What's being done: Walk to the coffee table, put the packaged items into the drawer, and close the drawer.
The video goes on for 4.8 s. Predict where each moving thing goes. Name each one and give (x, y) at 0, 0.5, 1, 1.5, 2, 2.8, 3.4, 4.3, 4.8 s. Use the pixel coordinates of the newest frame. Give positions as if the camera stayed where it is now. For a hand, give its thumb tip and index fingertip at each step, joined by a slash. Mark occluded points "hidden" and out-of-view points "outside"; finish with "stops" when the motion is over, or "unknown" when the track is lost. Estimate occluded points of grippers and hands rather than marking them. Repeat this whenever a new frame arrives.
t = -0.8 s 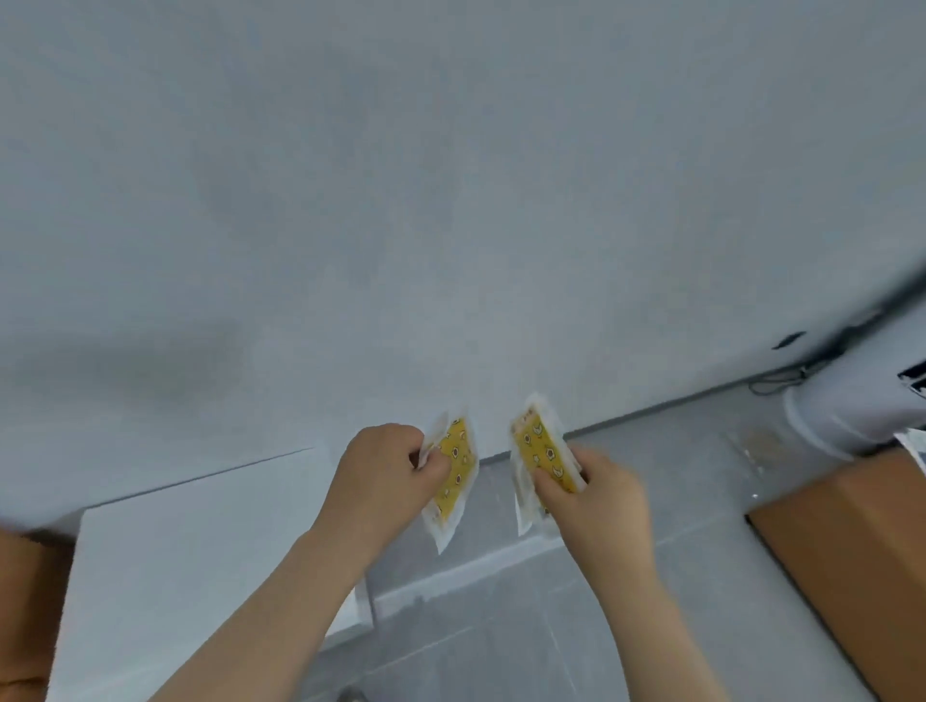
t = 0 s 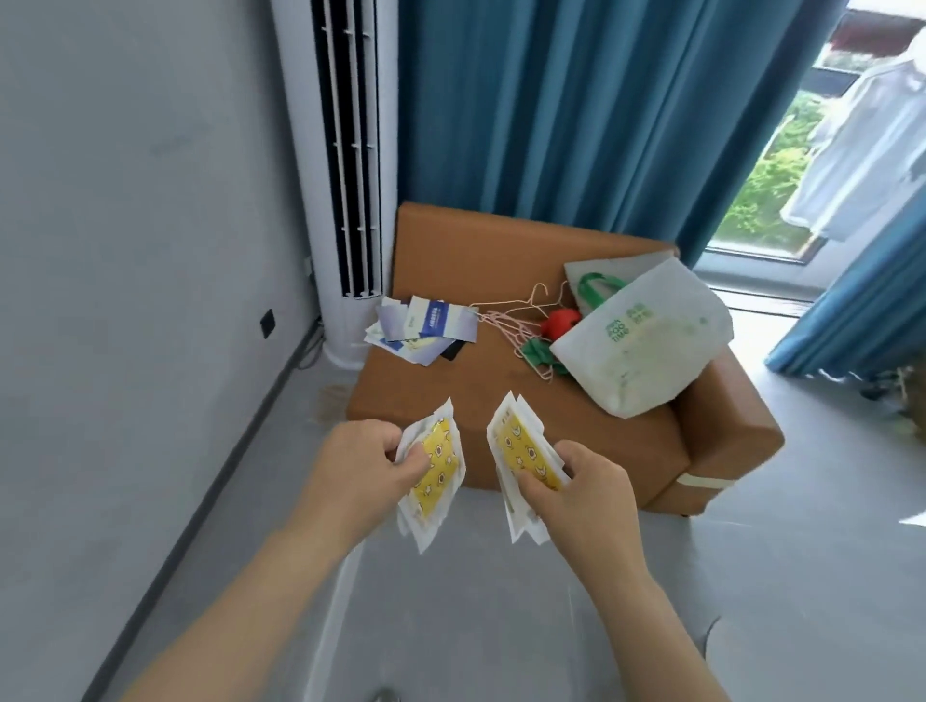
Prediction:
small bunch of yellow-and-white packets: (433, 472) (609, 368) (809, 346) (911, 325) outside outside outside outside outside
thick bunch of yellow-and-white packets: (524, 463) (673, 404) (862, 390) outside outside outside outside outside outside
left hand: (418, 441)/(384, 468) (605, 357)/(572, 359) (801, 344)/(774, 330) (910, 331)/(890, 311) outside outside outside outside outside
right hand: (529, 471)/(557, 489) (672, 398)/(684, 423) (860, 386)/(887, 410) outside outside outside outside outside outside

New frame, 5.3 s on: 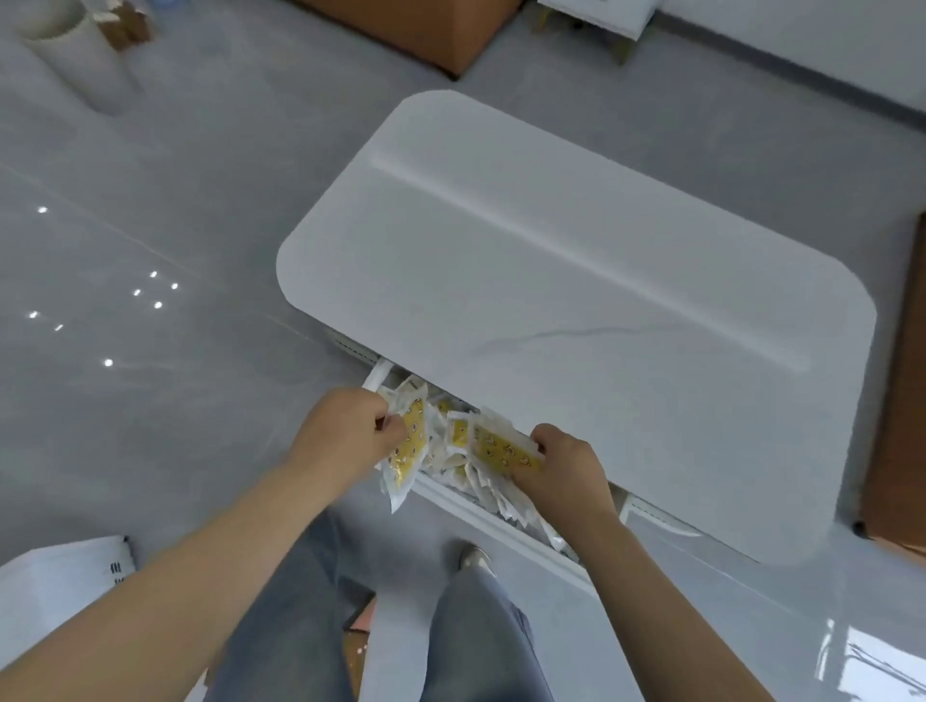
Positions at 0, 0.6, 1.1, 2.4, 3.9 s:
small bunch of yellow-and-white packets: (407, 446) (378, 396) (396, 397) (399, 413) hidden
thick bunch of yellow-and-white packets: (502, 452) (442, 432) (437, 436) (415, 446) hidden
white coffee table drawer: (477, 478) (477, 478) (477, 478) (472, 470) (488, 414)
left hand: (393, 418)/(358, 434) (378, 381)/(354, 388) (398, 381)/(382, 395) (376, 479)/(407, 404) (421, 402)/(429, 366)
right hand: (516, 462)/(532, 463) (454, 442)/(459, 433) (440, 441)/(446, 432) (418, 496)/(451, 433) (476, 408)/(486, 404)

